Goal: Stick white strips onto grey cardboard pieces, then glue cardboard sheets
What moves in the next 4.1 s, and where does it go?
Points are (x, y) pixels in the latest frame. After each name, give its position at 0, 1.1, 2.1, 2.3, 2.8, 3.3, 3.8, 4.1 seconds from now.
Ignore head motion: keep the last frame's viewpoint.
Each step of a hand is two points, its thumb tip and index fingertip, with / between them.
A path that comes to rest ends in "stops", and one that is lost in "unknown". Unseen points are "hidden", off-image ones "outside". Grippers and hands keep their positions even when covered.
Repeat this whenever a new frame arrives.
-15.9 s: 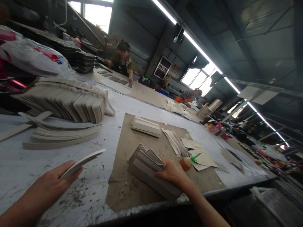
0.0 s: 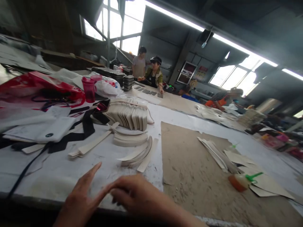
small bunch of white strips: (138, 154) (138, 145) hidden hidden hidden hidden hidden hidden
stack of large grey cardboard sheets: hidden hidden (147, 119) (148, 119) (151, 122) (165, 131) (192, 157) (199, 164)
left hand: (111, 179)/(104, 160) (120, 149)/(127, 148) unknown
right hand: (113, 194)/(106, 196) (142, 135)/(142, 134) (148, 121)/(156, 115) (153, 118)/(157, 114) (156, 118)/(157, 113) (183, 124)/(181, 121) (213, 156)/(210, 152) (218, 152)/(211, 147)

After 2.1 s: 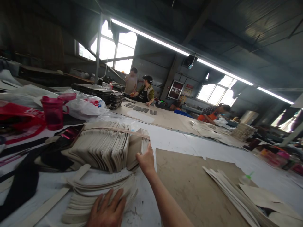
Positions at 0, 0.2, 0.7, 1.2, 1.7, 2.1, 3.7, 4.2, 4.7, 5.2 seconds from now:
stack of large grey cardboard sheets: (137, 150) (139, 150) (141, 163) (168, 193) outside outside outside outside stops
right hand: (139, 154)/(149, 143) (144, 150)/(151, 141) (150, 158)/(151, 145) (198, 177)/(188, 161) outside/(248, 223) outside outside outside outside unknown

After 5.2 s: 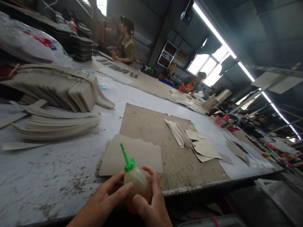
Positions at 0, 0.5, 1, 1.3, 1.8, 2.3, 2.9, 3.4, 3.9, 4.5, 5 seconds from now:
amber glue bottle with green nozzle: (137, 188) (150, 174) (142, 155) (143, 154) (128, 170) (144, 170) (138, 161) (142, 162) (145, 158) (140, 154) (139, 154)
left hand: (132, 180)/(138, 171) (111, 178)/(113, 160) (102, 168)/(111, 162) (100, 167)/(112, 160) (116, 187)/(121, 163) (118, 194)/(119, 178) (103, 173)/(116, 168) stops
right hand: (134, 198)/(142, 169) (155, 170)/(159, 160) (142, 155)/(153, 148) (144, 152)/(154, 149) (141, 161)/(131, 168) (143, 170)/(156, 161) (139, 158)/(149, 155) (145, 168)/(150, 155) (150, 151)/(155, 147) (138, 158)/(149, 148) (138, 159)/(147, 149)

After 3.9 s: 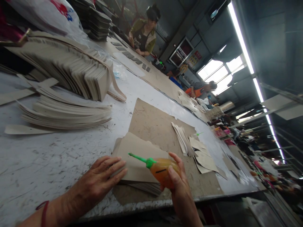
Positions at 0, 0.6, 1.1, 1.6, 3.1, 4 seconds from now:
amber glue bottle with green nozzle: (166, 172) (162, 168) (161, 169) (160, 165) (162, 168) (161, 168)
right hand: (170, 164)/(170, 156) (156, 169)/(166, 158) (155, 170)/(164, 158) (154, 166)/(163, 155) (156, 168)/(164, 157) (156, 168)/(163, 158)

